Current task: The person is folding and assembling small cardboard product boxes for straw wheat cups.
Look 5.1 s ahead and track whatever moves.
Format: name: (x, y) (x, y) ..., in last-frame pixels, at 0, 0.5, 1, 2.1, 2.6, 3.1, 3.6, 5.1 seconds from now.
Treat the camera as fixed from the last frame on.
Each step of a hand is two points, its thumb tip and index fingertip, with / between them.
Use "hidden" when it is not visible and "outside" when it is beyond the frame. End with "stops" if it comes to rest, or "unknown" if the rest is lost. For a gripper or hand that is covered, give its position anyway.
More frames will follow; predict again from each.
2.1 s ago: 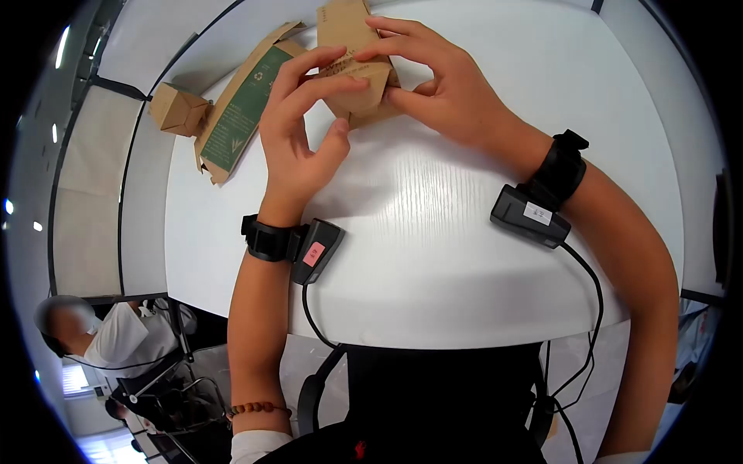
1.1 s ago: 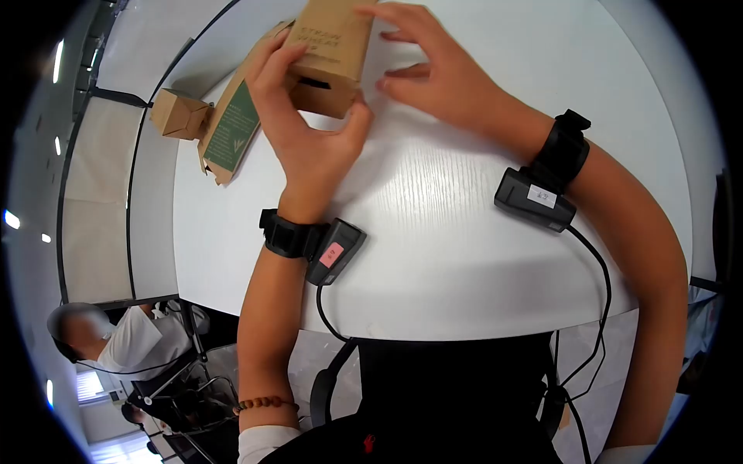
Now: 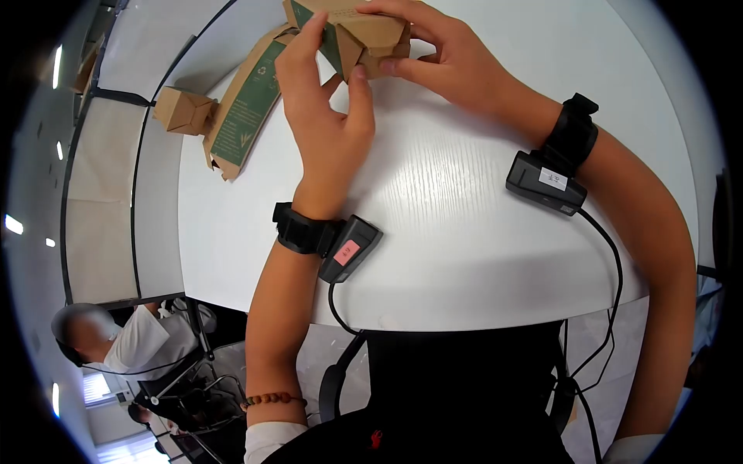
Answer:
kraft and green cardboard box: (352, 37) (357, 36) (345, 38) (356, 31) (350, 39) (354, 39) (320, 38) (152, 100)
kraft and green cardboard box: (246, 104) (246, 104) (246, 104) (246, 104) (246, 104) (246, 104) (246, 104) (293, 83)
left hand: (365, 69)/(327, 20) (384, 71)/(364, 27) (358, 68)/(330, 30) (335, 62)/(337, 46) (350, 67)/(333, 47) (363, 79)/(326, 36) (353, 70)/(301, 56) (273, 148)/(237, 124)
right hand: (390, 56)/(361, 1) (402, 47)/(379, 20) (405, 58)/(365, 26) (403, 62)/(356, 28) (397, 71)/(350, 37) (393, 63)/(356, 16) (402, 82)/(349, 47) (400, 68)/(376, 54)

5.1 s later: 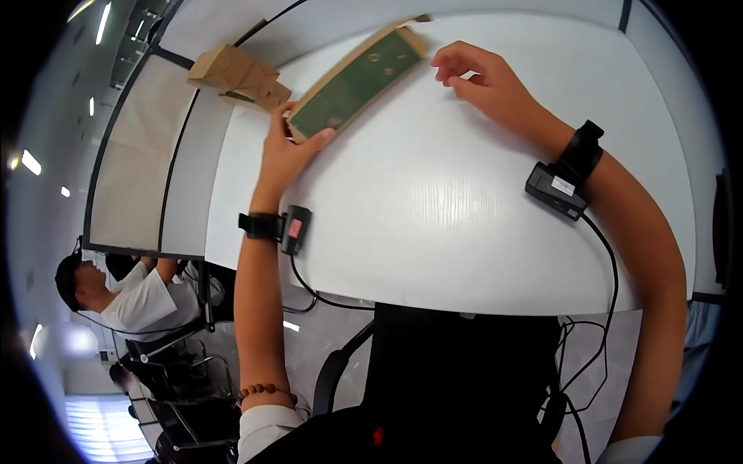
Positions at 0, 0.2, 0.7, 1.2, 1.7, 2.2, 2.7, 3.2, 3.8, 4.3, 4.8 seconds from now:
kraft and green cardboard box: (354, 81) (424, 60) (424, 60) (422, 68) (396, 62) (412, 86) (407, 78) (411, 70) (423, 64) (420, 69) (418, 67)
left hand: (331, 132)/(298, 107) (417, 132)/(401, 112) (442, 96)/(394, 62) (409, 99)/(396, 55) (436, 111)/(417, 65) (414, 90)/(393, 63) (378, 79)/(380, 60) (413, 92)/(399, 44) (432, 113)/(429, 76) (412, 107)/(413, 86) (408, 85)/(414, 75)
right hand: (454, 84)/(436, 70) (440, 69)/(439, 48) (439, 92)/(425, 53) (449, 88)/(425, 31) (452, 98)/(418, 42) (447, 105)/(404, 45) (442, 99)/(446, 88) (444, 101)/(445, 86) (457, 95)/(460, 84) (450, 105)/(429, 61) (441, 104)/(426, 75)

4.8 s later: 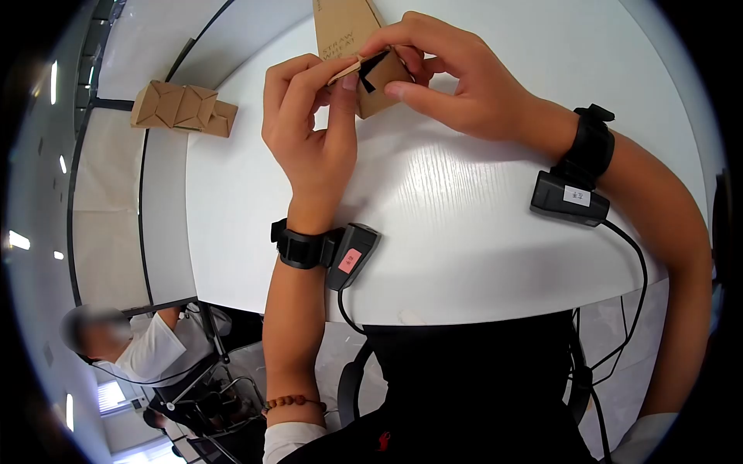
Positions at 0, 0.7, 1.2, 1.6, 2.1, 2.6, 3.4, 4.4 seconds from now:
kraft and green cardboard box: (358, 49) (359, 54) (364, 54) (362, 55) (366, 52) (320, 53) (66, 134) (174, 234)
left hand: (350, 75)/(354, 60) (359, 79)/(352, 53) (373, 91)/(361, 45) (367, 87)/(358, 47) (368, 106)/(361, 46) (328, 102)/(279, 73) (65, 132)/(41, 176) (381, 85)/(361, 59)
right hand: (398, 88)/(370, 56) (404, 91)/(369, 56) (408, 85)/(379, 62) (409, 85)/(379, 64) (410, 87)/(376, 55) (413, 90)/(371, 70) (415, 85)/(393, 84) outside

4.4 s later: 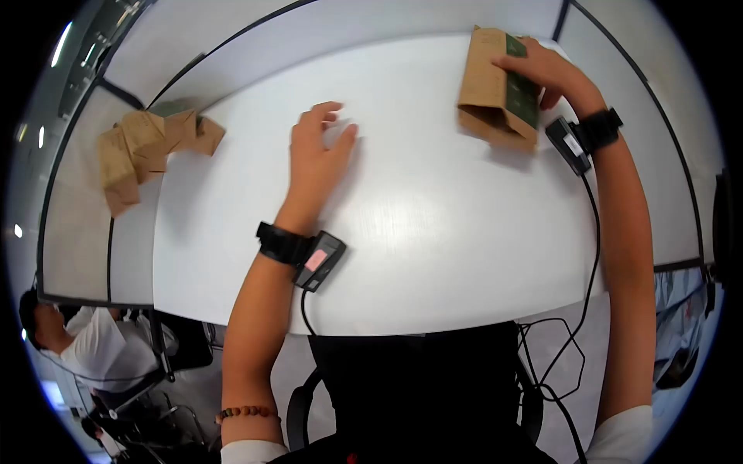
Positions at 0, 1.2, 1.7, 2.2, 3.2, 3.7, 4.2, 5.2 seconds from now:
kraft and green cardboard box: (499, 89) (306, 100) (357, 107) (371, 97) (367, 88) (351, 79) (363, 77) (370, 86)
left hand: (355, 132)/(343, 107) (308, 126)/(296, 85) (338, 132)/(351, 100) (358, 126)/(366, 104) (363, 135)/(353, 103) (352, 148)/(358, 91) (373, 145)/(378, 120) (364, 129)/(367, 109)
right hand: (494, 58)/(525, 45) (377, 146)/(344, 96) (387, 140)/(369, 95) (394, 138)/(374, 89) (384, 127)/(364, 83) (376, 122)/(361, 83) (387, 116)/(379, 76) (382, 125)/(383, 73)

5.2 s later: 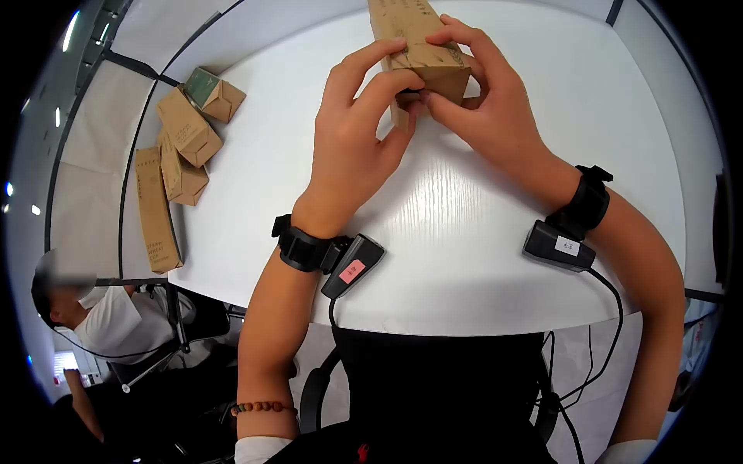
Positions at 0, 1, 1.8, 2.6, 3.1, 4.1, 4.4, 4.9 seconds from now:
kraft and green cardboard box: (418, 52) (418, 62) (405, 65) (416, 70) (412, 66) (165, 126) stops
larger kraft and green cardboard box: hidden hidden hidden (229, 182) (229, 182) (229, 182) (247, 173) (312, 138)
left hand: (407, 101)/(414, 79) (413, 93)/(385, 36) (401, 88)/(383, 38) (417, 103)/(400, 41) (438, 137)/(397, 36) (215, 182)/(167, 166) (255, 220)/(207, 196) (281, 131)/(308, 137)
right hand: (430, 99)/(433, 38) (432, 102)/(419, 30) (446, 101)/(422, 36) (442, 106)/(419, 37) (439, 107)/(407, 58) (436, 106)/(414, 103) (431, 109)/(410, 103) (425, 107)/(407, 93)

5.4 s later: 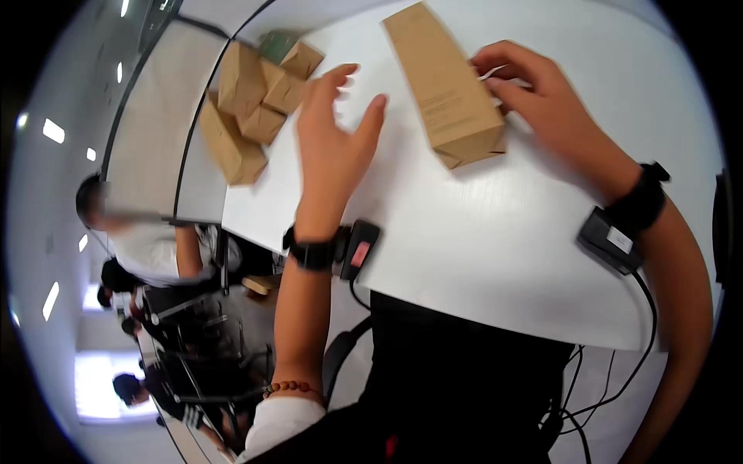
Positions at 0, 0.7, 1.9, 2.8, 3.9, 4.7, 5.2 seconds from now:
larger kraft and green cardboard box: (445, 87) (521, 84) (462, 68) (417, 46) (468, 46) (482, 73) (467, 77)
left hand: (381, 100)/(356, 72) (345, 310)/(344, 308) (444, 47)/(449, 32) (410, 52)/(407, 31) (451, 86)/(416, 42) (501, 97)/(465, 40) (439, 98)/(448, 42)
right hand: (492, 84)/(473, 72) (502, 63)/(496, 50) (478, 85)/(489, 26) (487, 76)/(464, 43) (507, 64)/(471, 4) (517, 78)/(487, 23) (510, 86)/(481, 28)

